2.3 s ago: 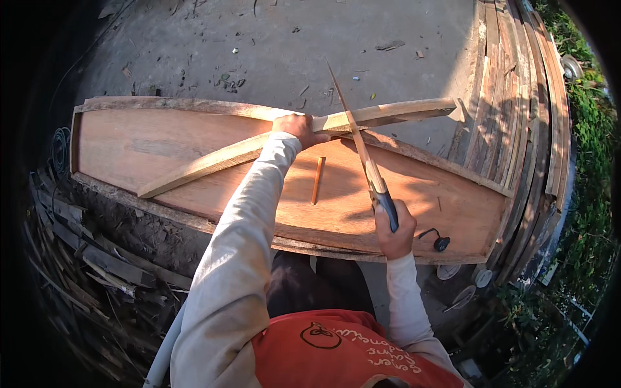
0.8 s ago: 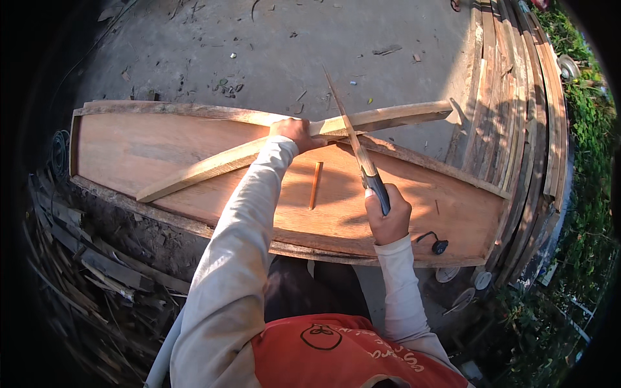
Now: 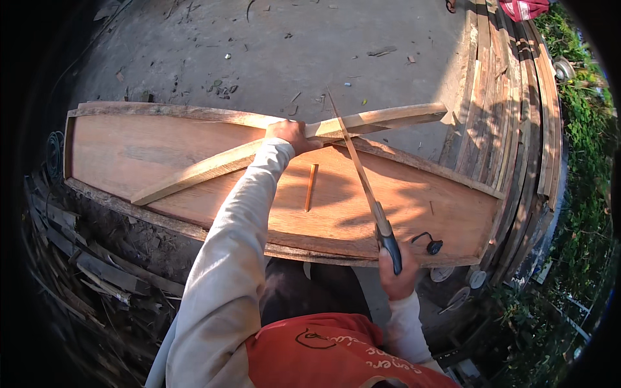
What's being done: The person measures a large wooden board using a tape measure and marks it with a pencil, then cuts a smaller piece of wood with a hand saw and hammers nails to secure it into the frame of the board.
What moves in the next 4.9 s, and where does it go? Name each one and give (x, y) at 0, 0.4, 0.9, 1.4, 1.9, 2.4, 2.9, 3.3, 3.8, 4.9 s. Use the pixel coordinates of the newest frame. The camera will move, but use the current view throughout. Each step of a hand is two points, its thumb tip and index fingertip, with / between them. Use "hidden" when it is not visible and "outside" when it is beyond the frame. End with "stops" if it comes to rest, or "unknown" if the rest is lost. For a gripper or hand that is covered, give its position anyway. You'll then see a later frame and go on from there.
hand saw: (370, 194) (385, 235) (374, 212) (360, 186) (354, 162) (350, 131) (355, 144) (355, 146) (351, 143) (371, 209)
right hand: (383, 251)/(389, 254) (397, 306)/(402, 305) (386, 276)/(391, 274) (372, 241)/(379, 244) (363, 203)/(370, 209) (359, 169)/(367, 178) (365, 177)/(370, 185) (364, 184)/(372, 191) (357, 179)/(365, 186) (383, 273)/(388, 267)

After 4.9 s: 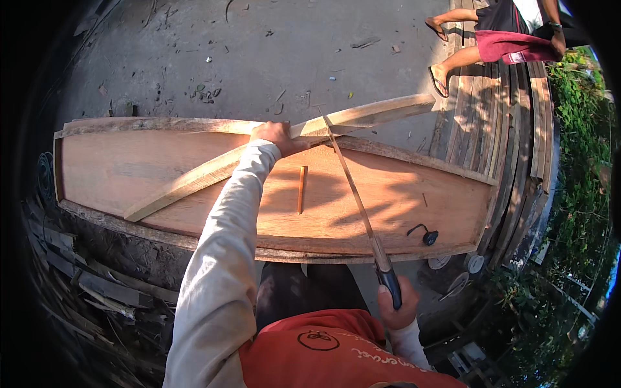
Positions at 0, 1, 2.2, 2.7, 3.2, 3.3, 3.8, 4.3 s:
hand saw: (367, 223) (371, 239) (346, 193) (360, 229) (368, 227) (358, 198) (352, 191) (361, 190)
long wooden plank: (236, 160) (239, 160) (238, 172) (237, 170) (235, 158) (235, 155) (240, 163) (247, 168)
left hand: (306, 146)/(284, 132) (313, 148)/(290, 137) (303, 146)/(284, 138) (307, 151)/(286, 139) (307, 144)/(285, 132) (308, 142)/(287, 130) (314, 156)/(295, 144) (316, 155)/(306, 120)
right hand: (382, 287)/(387, 279) (381, 297)/(388, 295) (358, 241)/(363, 241) (370, 288)/(378, 281) (379, 287)/(385, 286) (368, 250)/(375, 249) (363, 242)/(369, 243) (371, 238)/(376, 237)

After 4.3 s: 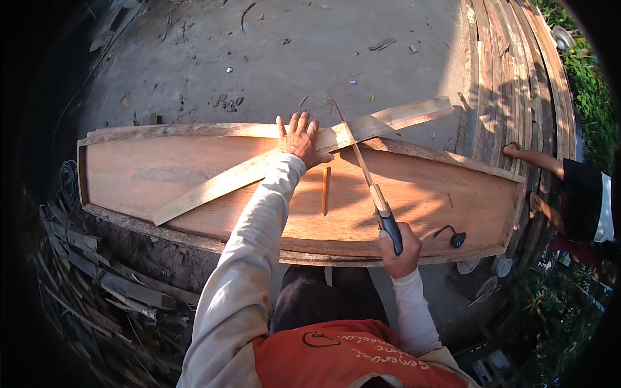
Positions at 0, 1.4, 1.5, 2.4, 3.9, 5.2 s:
hand saw: (371, 182) (355, 157) (359, 157) (374, 152) (390, 170) (412, 168)
long wooden plank: (260, 167) (327, 138) (346, 132) (421, 109) (393, 124) (410, 131)
short wood piece: hidden hidden hidden hidden (461, 97) (359, 184)
left hand: (328, 152)/(316, 118) (357, 129)/(347, 99) (377, 121)/(376, 95) (444, 124)/(447, 86) (442, 112)/(450, 87) (385, 198)/(351, 176)
right hand: (383, 231)/(389, 231) (404, 209)/(412, 209) (413, 207)/(420, 207) (446, 197)/(447, 195) (455, 212)/(460, 210) (409, 231)/(410, 223)

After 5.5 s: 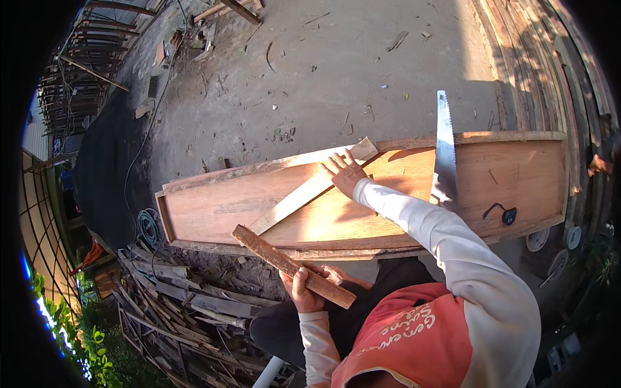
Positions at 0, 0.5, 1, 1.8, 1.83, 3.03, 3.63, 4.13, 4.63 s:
long wooden plank: (306, 192) (293, 242) (363, 161) (379, 193) stops
short wood piece: (293, 267) (280, 294) (273, 272) hidden hidden (376, 346) (297, 306) (283, 240) (288, 213)
wooden-handled hammer: hidden hidden hidden (574, 287) (574, 287) (530, 344) (348, 365) (324, 300) (304, 282)
left hand: (303, 271)/(296, 261) (286, 295)/(279, 289) (278, 274)/(275, 266) (442, 292)/(429, 278) (457, 289)/(445, 275) (381, 348)/(367, 344) (300, 310)/(293, 303) (290, 250)/(279, 243) (295, 221)/(283, 213)
right hand: (339, 178)/(325, 164) (355, 253)/(350, 231) (382, 254)/(401, 241) (527, 300)/(528, 301) (534, 299)/(534, 300) (513, 330)/(513, 327) (368, 344)/(368, 339) (352, 300)/(355, 297) (329, 293)/(334, 290)

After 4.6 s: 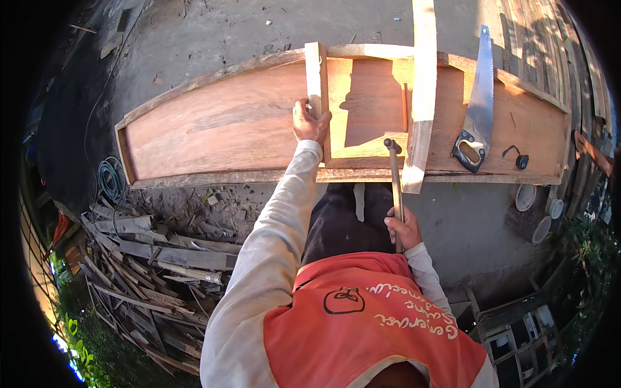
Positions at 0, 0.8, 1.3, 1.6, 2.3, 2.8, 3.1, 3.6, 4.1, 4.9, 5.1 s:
short wood piece: (317, 100) (300, 97) (321, 96) (337, 94) (295, 124) (292, 151) (290, 147) (305, 103) (326, 91) (325, 94) (323, 97)
wooden-handled hammer: (396, 189) (374, 163) (384, 149) (394, 145) (398, 151) (383, 152) (381, 152) (371, 149) (376, 148) (374, 114) (347, 69)
left hand: (327, 113)/(309, 102) (308, 106)/(292, 99) (330, 102)/(310, 94) (348, 100)/(328, 91) (307, 138)/(288, 132) (302, 163)/(287, 157) (299, 157)/(284, 154) (316, 122)/(299, 114) (336, 108)/(320, 99) (338, 113)/(316, 99) (337, 115)/(314, 101)
right hand: (388, 219)/(391, 215) (379, 205)/(379, 201) (392, 202)/(386, 196) (398, 199)/(393, 194) (406, 201)/(396, 197) (391, 197)/(386, 195) (390, 197)/(386, 195) (383, 196)/(381, 193) (383, 197)/(380, 194) (380, 178)/(384, 170) (358, 146)/(363, 123)

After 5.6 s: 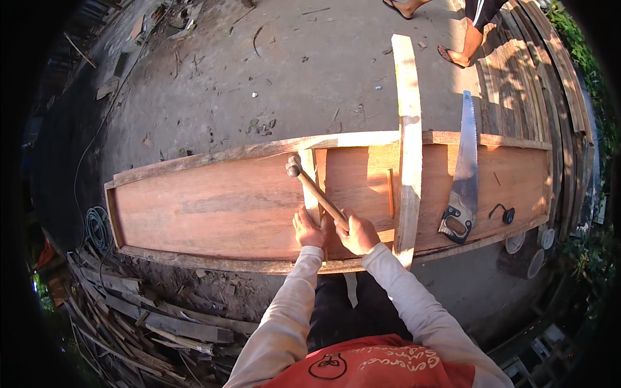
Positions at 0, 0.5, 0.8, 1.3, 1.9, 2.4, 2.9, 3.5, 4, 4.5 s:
short wood piece: (312, 199) (306, 203) (310, 206) (305, 195) (307, 190) (311, 193) (308, 223) (299, 238) (298, 235) (297, 225)
wooden-handled hammer: (318, 194) (317, 203) (326, 210) (321, 198) (329, 193) (331, 198) (336, 276) (330, 294) (328, 293) (326, 238)
left hand: (326, 218)/(305, 208) (317, 219)/(298, 209) (318, 222)/(299, 212) (316, 214)/(295, 203) (315, 212)/(296, 201) (320, 217)/(300, 206) (311, 232)/(300, 220) (301, 246)/(294, 232) (302, 245)/(295, 230) (309, 246)/(293, 237)
right hand: (332, 227)/(341, 216) (330, 231)/(342, 226) (329, 234)/(338, 228) (331, 226)/(340, 221) (332, 225)/(341, 216) (337, 231)/(343, 224) (339, 305)/(346, 300) (332, 313)/(340, 313) (330, 311)/(336, 314) (320, 260)/(326, 262)

